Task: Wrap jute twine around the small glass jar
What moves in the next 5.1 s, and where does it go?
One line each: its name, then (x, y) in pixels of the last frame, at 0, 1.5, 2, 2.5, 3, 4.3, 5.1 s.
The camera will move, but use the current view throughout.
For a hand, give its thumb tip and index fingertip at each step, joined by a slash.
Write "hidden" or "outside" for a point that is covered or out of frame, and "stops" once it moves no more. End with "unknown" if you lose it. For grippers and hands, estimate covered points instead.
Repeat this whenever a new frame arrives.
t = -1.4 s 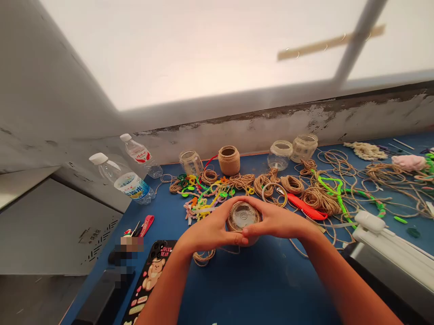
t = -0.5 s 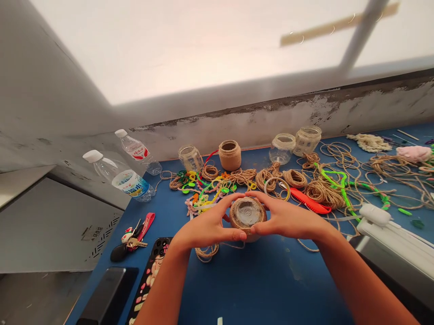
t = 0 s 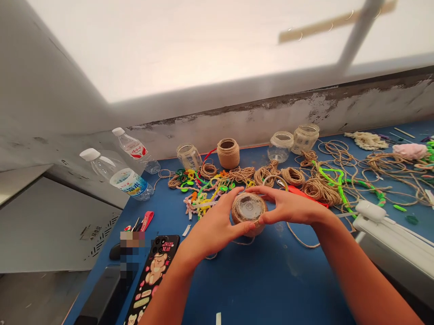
left hand: (254, 224)/(243, 188) (244, 225)/(238, 238) (247, 224)/(236, 238) (244, 233)/(237, 241) (242, 232)/(231, 241) (234, 226)/(227, 235) (235, 230)/(227, 238)
right hand: (260, 221)/(243, 193) (251, 221)/(239, 191) (253, 223)/(241, 191) (258, 224)/(241, 193) (252, 224)/(239, 193) (247, 226)/(238, 196) (248, 223)/(237, 195)

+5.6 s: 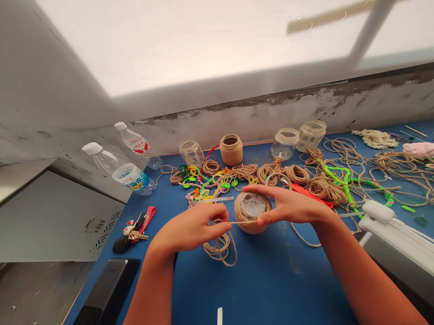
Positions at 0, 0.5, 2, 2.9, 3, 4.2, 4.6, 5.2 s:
left hand: (232, 224)/(222, 232) (236, 229)/(235, 234) (242, 214)/(227, 225) (246, 220)/(238, 231) (246, 219)/(238, 231) (241, 212)/(229, 224) (243, 214)/(231, 226) (245, 221)/(236, 231)
right hand: (257, 224)/(241, 191) (250, 223)/(242, 189) (256, 221)/(246, 181) (262, 223)/(244, 187) (261, 223)/(244, 189) (252, 224)/(245, 193) (261, 224)/(243, 190) (267, 227)/(244, 189)

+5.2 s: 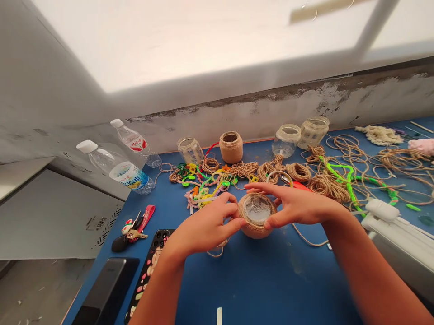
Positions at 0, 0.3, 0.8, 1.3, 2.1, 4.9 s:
left hand: (245, 221)/(236, 230) (245, 221)/(234, 230) (242, 219)/(232, 228) (241, 222)/(232, 228) (247, 215)/(239, 221) (253, 223)/(241, 229)
right hand: (267, 226)/(244, 187) (267, 228)/(245, 187) (260, 227)/(243, 191) (252, 227)/(242, 191) (250, 224)/(243, 189) unknown

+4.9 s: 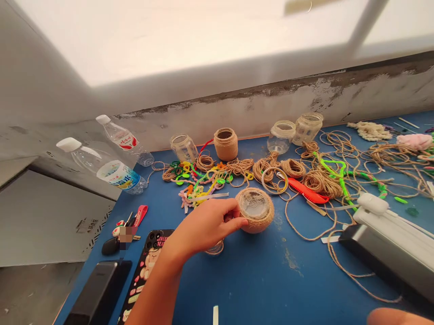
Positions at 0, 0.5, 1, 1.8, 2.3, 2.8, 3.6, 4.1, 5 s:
left hand: (248, 221)/(236, 227) (246, 221)/(236, 226) (244, 221)/(238, 227) (240, 217)/(232, 223) (242, 218)/(236, 225) (244, 220)/(238, 226) (239, 217)/(243, 219) (238, 218)/(243, 223) (238, 218)/(238, 224)

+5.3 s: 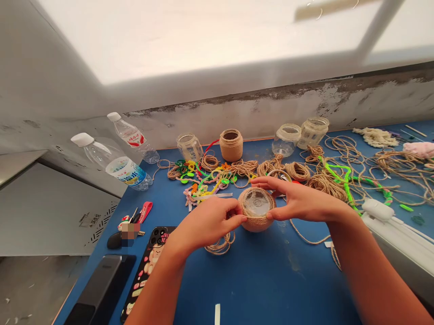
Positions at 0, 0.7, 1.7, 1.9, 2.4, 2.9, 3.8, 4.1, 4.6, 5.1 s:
small glass jar wrapped in twine: (256, 209) (256, 208) (248, 212) (248, 212) (247, 211) (248, 210) (254, 207) stops
left hand: (244, 217)/(237, 226) (244, 217)/(239, 225) (231, 223)/(230, 226) (227, 219)/(223, 220) (228, 213)/(228, 206) (235, 217)/(233, 202) (244, 234)/(238, 226) (250, 227)/(234, 234) (231, 224)/(233, 227) (242, 218)/(230, 227)
right hand: (269, 217)/(249, 184) (256, 220)/(244, 186) (229, 204)/(235, 202) (233, 201)/(236, 204) (236, 200)/(236, 205) (233, 207)/(233, 188) (262, 180)/(238, 176) (281, 163)/(242, 170) (260, 215)/(243, 189) (252, 218)/(242, 187)

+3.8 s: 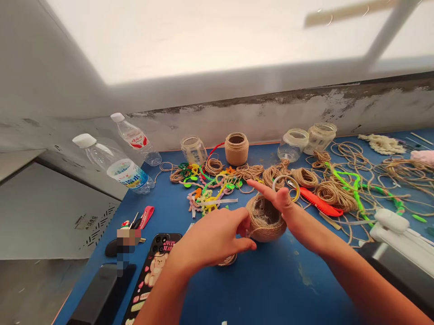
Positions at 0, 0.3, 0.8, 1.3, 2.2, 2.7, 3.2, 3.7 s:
left hand: (255, 246)/(248, 237) (260, 238)/(244, 246) (241, 235)/(242, 238) (254, 228)/(239, 238) (254, 227)/(243, 238) (254, 227)/(247, 238) (251, 228)/(250, 234) (251, 232)/(251, 238)
right hand: (278, 189)/(247, 182) (295, 171)/(251, 177) (271, 226)/(252, 196) (264, 229)/(251, 195) (256, 223)/(252, 197) (255, 224)/(246, 192) (260, 231)/(249, 187) (265, 236)/(252, 189)

